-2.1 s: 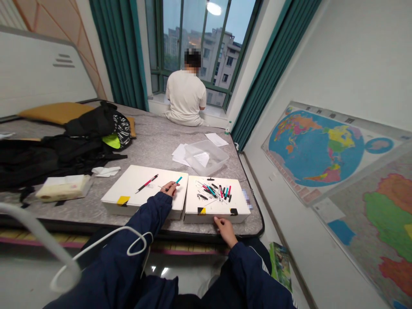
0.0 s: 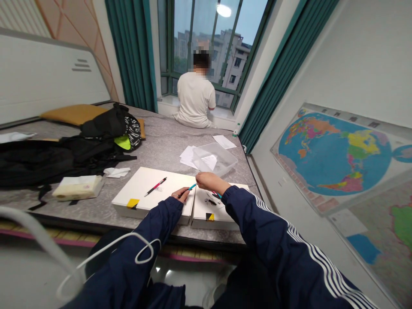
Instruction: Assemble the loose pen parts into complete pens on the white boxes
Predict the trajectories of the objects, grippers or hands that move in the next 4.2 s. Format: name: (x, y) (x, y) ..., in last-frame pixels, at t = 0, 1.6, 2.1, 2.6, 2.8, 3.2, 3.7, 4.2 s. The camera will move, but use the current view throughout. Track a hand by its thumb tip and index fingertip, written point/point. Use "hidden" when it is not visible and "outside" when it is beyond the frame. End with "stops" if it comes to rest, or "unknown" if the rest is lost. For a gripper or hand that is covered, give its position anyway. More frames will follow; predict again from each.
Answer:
teal and black pen: (191, 188) (185, 189) (193, 191) (192, 189) (192, 190) (192, 192) (198, 199) (198, 201)
left hand: (190, 191)/(191, 190) (190, 191)/(190, 189) (191, 194)/(191, 191) (189, 193)/(189, 190) (189, 194)/(189, 190) (190, 195)/(190, 191) (192, 199)/(195, 195) (193, 201)/(197, 198)
right hand: (200, 183)/(198, 183) (186, 189)/(183, 187) (209, 200)/(206, 198) (212, 197)/(208, 195) (213, 198)/(208, 195) (211, 199)/(207, 196) (207, 201)/(206, 200) (207, 200)/(205, 200)

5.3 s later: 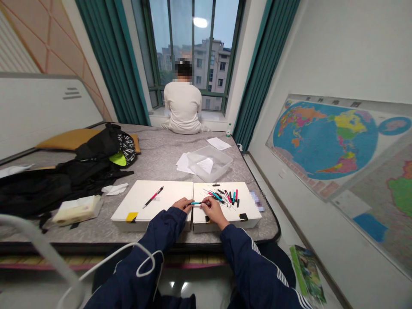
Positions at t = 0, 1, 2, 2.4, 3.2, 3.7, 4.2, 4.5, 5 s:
teal and black pen: (196, 203) (195, 202) (195, 203) (194, 203) (193, 203) (195, 199) (184, 196) (176, 199) (174, 195)
left hand: (192, 205)/(194, 202) (193, 205)/(193, 202) (193, 205)/(193, 202) (193, 205)/(193, 202) (193, 205)/(194, 203) (191, 201)/(188, 197) (176, 191)/(176, 189) (172, 189)/(172, 188) (175, 191)/(177, 188)
right hand: (203, 205)/(202, 203) (204, 202)/(203, 202) (205, 201)/(204, 200) (205, 201)/(204, 200) (204, 201)/(204, 203) (206, 202)/(205, 200) (208, 202)/(205, 202) (213, 199)/(209, 198) (220, 202)/(219, 202)

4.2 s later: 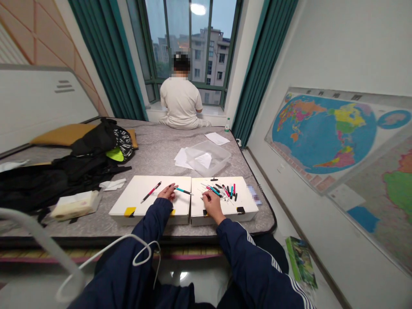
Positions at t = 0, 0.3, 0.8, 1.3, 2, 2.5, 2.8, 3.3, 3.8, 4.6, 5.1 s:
teal and black pen: (182, 191) (174, 194) (172, 190) (175, 194) stops
right hand: (206, 197)/(203, 197) (210, 193)/(207, 193) (218, 196)/(216, 197) (216, 199)/(214, 199) (233, 191)/(231, 193) (231, 193)/(228, 195) (229, 192)/(226, 194) (217, 195)/(216, 194) (239, 189)/(239, 189) (238, 196)/(236, 188) (236, 194)/(237, 189)

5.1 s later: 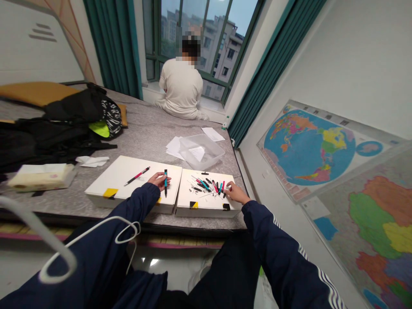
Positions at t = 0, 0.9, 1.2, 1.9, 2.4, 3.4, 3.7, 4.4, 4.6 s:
teal and black pen: (166, 183) (165, 182) (165, 182) (165, 183) (166, 183) (165, 182) (173, 182) (179, 189) (180, 189)
left hand: (168, 176)/(164, 175) (168, 176)/(164, 174) (168, 175)/(164, 175) (167, 174)/(164, 174) (167, 175)/(164, 175) (169, 175)/(166, 175) (177, 183)/(177, 181) (180, 192)/(180, 188) (180, 193)/(181, 189)
right hand: (225, 191)/(226, 186) (214, 189)/(206, 184) (214, 187)/(207, 181) (217, 186)/(211, 183) (206, 190)/(206, 189) (196, 185)/(194, 183) (187, 188)/(187, 185) stops

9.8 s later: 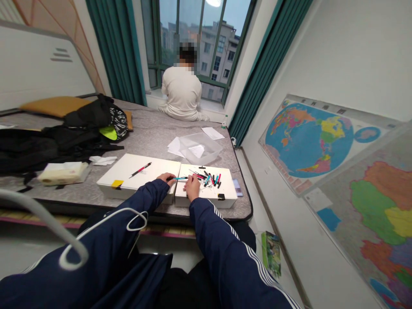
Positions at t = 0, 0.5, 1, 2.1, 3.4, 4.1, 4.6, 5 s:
teal and black pen: (179, 179) (177, 179) (177, 176) (139, 165) hidden (143, 165) (137, 168) (137, 168)
left hand: (175, 179)/(176, 178) (175, 180)/(174, 177) (175, 179)/(174, 177) (136, 168)/(133, 170) unknown

